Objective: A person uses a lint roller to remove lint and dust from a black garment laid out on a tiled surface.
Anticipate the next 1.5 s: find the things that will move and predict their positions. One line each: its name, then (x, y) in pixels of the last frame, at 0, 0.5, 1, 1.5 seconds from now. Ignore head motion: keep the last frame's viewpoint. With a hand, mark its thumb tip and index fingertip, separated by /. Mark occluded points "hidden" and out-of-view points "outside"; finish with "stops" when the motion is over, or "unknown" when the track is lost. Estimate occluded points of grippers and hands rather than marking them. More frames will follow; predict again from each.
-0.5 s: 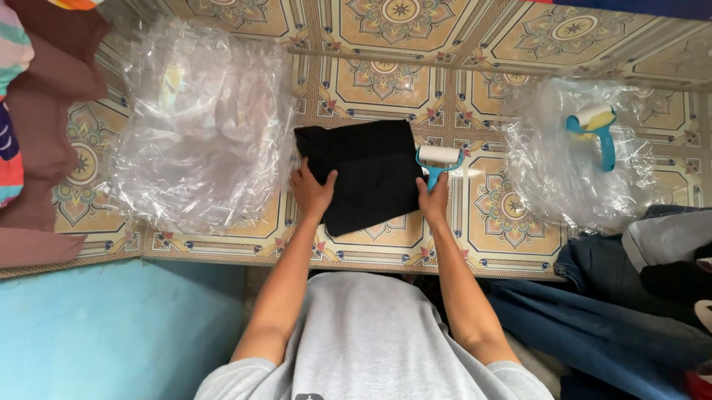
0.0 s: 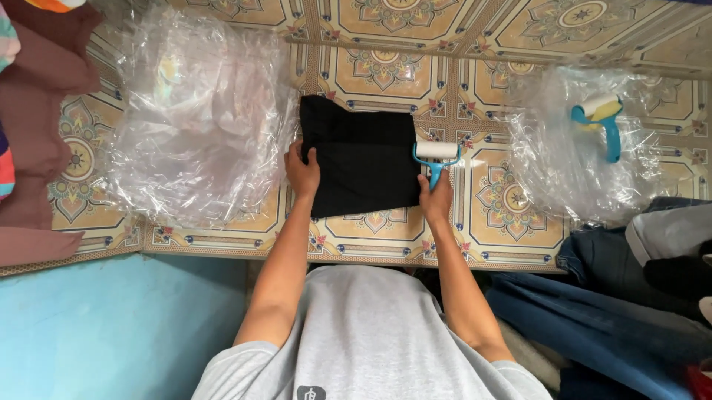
blue lint roller with white roll: (436, 157) (403, 176) (359, 133) (389, 153)
left hand: (315, 149)/(303, 142) (357, 184)/(349, 159) (336, 190)/(313, 166) (377, 200)/(381, 175)
right hand: (419, 175)/(432, 173) (404, 190)/(415, 191) (364, 142)/(374, 144) (401, 177)/(401, 161)

